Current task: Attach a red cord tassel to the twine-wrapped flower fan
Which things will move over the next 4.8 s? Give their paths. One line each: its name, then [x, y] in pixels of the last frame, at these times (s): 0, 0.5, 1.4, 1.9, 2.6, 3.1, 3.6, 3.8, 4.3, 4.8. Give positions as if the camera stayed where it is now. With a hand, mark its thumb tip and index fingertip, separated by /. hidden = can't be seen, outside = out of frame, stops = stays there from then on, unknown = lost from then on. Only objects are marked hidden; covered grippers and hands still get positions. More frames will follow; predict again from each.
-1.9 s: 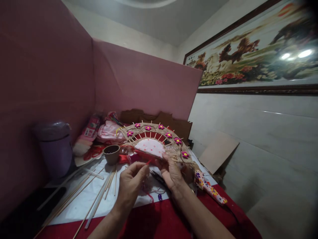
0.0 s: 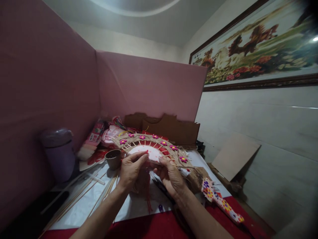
twine-wrapped flower fan: [149, 147] [149, 136] [145, 112] [142, 114] [141, 114] [140, 112] [144, 115] [145, 116] [147, 121] [151, 129]
red cord tassel with beads: [148, 174] [146, 168] [143, 146] [138, 148] [133, 146] [131, 146] [135, 151] [135, 152] [144, 152] [148, 158]
left hand: [149, 155]/[147, 152] [148, 148]/[146, 142] [146, 124]/[142, 118] [143, 127]/[139, 121] [142, 126]/[139, 121] [140, 125]/[137, 120] [143, 127]/[139, 121] [143, 127]/[140, 122] [146, 131]/[143, 127] [148, 137]/[139, 129]
right hand: [159, 158]/[158, 154] [162, 151]/[161, 147] [143, 184]/[141, 184] [152, 141]/[147, 142] [157, 160]/[154, 159] [152, 150]/[150, 149] [138, 144]/[139, 146] [139, 145]/[139, 146] [153, 132]/[147, 136] [153, 141]/[152, 142]

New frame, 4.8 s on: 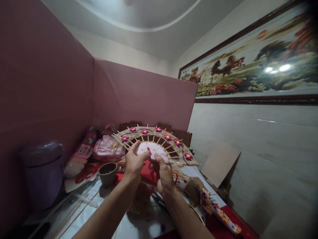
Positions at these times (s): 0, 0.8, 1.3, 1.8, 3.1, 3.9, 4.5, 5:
twine-wrapped flower fan: [153, 141] [168, 139] [181, 136] [182, 135] [154, 161] [151, 169] [151, 169] [151, 167]
red cord tassel with beads: [152, 173] [163, 192] hidden hidden [140, 171] [138, 172] [140, 172] [130, 172]
left hand: [151, 149]/[140, 140] [153, 160]/[152, 161] [169, 182]/[172, 179] unknown
right hand: [156, 154]/[154, 155] [170, 148]/[171, 150] [180, 146]/[180, 146] [180, 147]/[179, 146] [157, 159]/[150, 168] [142, 168]/[145, 171] [150, 163]/[150, 168] [154, 183]/[152, 174]

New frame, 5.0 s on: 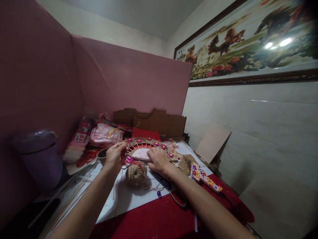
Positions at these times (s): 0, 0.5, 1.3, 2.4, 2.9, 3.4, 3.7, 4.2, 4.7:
twine-wrapped flower fan: [146, 149] [146, 146] [148, 144] stops
red cord tassel with beads: [125, 153] [135, 152] [141, 160] stops
left hand: [129, 144]/[126, 144] [135, 144]/[132, 147] [151, 148]/[148, 153] [148, 147]/[144, 149] [148, 147]/[145, 149] [147, 148]/[144, 151] stops
right hand: [149, 162]/[148, 155] [152, 155]/[150, 153] [151, 151]/[151, 147] [150, 151]/[149, 146] [150, 151]/[148, 148] [150, 152]/[147, 148] [150, 152]/[148, 149] [151, 150]/[149, 147] [150, 154]/[147, 148]

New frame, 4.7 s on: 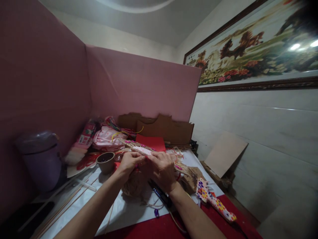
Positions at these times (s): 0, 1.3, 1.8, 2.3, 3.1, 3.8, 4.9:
twine-wrapped flower fan: [148, 150] [148, 151] [147, 151] [149, 149] [145, 119] [139, 113] [138, 122]
red cord tassel with beads: [138, 168] [140, 166] [141, 166] [142, 162] [136, 154] [131, 157] [129, 163]
left hand: [148, 158]/[144, 160] [149, 155]/[145, 160] [147, 155]/[145, 156] [147, 153]/[145, 152] [143, 134]/[139, 126] [137, 131]/[131, 119] [137, 142]/[128, 130]
right hand: [149, 163]/[147, 157] [153, 159]/[151, 155] [153, 159]/[151, 155] [154, 158]/[151, 154] [150, 142]/[146, 141] [145, 141]/[142, 141] [139, 146]/[134, 142]

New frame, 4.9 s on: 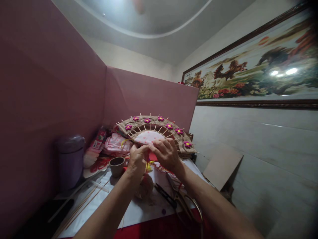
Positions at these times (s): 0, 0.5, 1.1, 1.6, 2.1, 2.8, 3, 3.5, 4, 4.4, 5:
twine-wrapped flower fan: [154, 131] [150, 131] [149, 130] [149, 129] [149, 129] [145, 133] stops
red cord tassel with beads: [147, 163] [149, 156] [149, 156] [150, 154] [152, 155] [146, 156] [146, 156] [147, 156] [148, 157] [147, 160] [147, 154]
left hand: [153, 146]/[145, 137] [152, 142]/[145, 138] [152, 143]/[144, 139] [153, 143]/[145, 139] [149, 137]/[147, 138] [144, 137]/[144, 140] [143, 138]/[143, 140] stops
right hand: [153, 150]/[149, 146] [155, 142]/[154, 143] [156, 137]/[151, 136] [157, 141]/[155, 143] [156, 138]/[155, 141] [153, 142]/[152, 143] [156, 144]/[156, 148] [158, 142]/[160, 141] [145, 155]/[150, 151] [149, 154]/[149, 155] [157, 147]/[157, 151]

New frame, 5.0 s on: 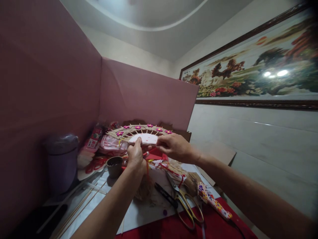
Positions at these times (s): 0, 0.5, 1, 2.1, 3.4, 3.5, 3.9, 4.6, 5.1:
twine-wrapped flower fan: [145, 133] [147, 130] [147, 125] [147, 124] [148, 121] [148, 121] [148, 123] [148, 124] [151, 123]
left hand: [142, 138]/[142, 138] [145, 136]/[145, 135] [151, 134]/[148, 132] [151, 134]/[149, 133] [155, 140]/[154, 137] [156, 140]/[153, 138] [157, 142]/[153, 138] [157, 141]/[152, 136] [158, 141]/[153, 133]
right hand: [159, 147]/[159, 151] [157, 140]/[156, 142] [157, 135]/[156, 137] [155, 135]/[155, 137] [159, 137]/[158, 137] [159, 137]/[158, 137] [158, 137]/[157, 137] stops

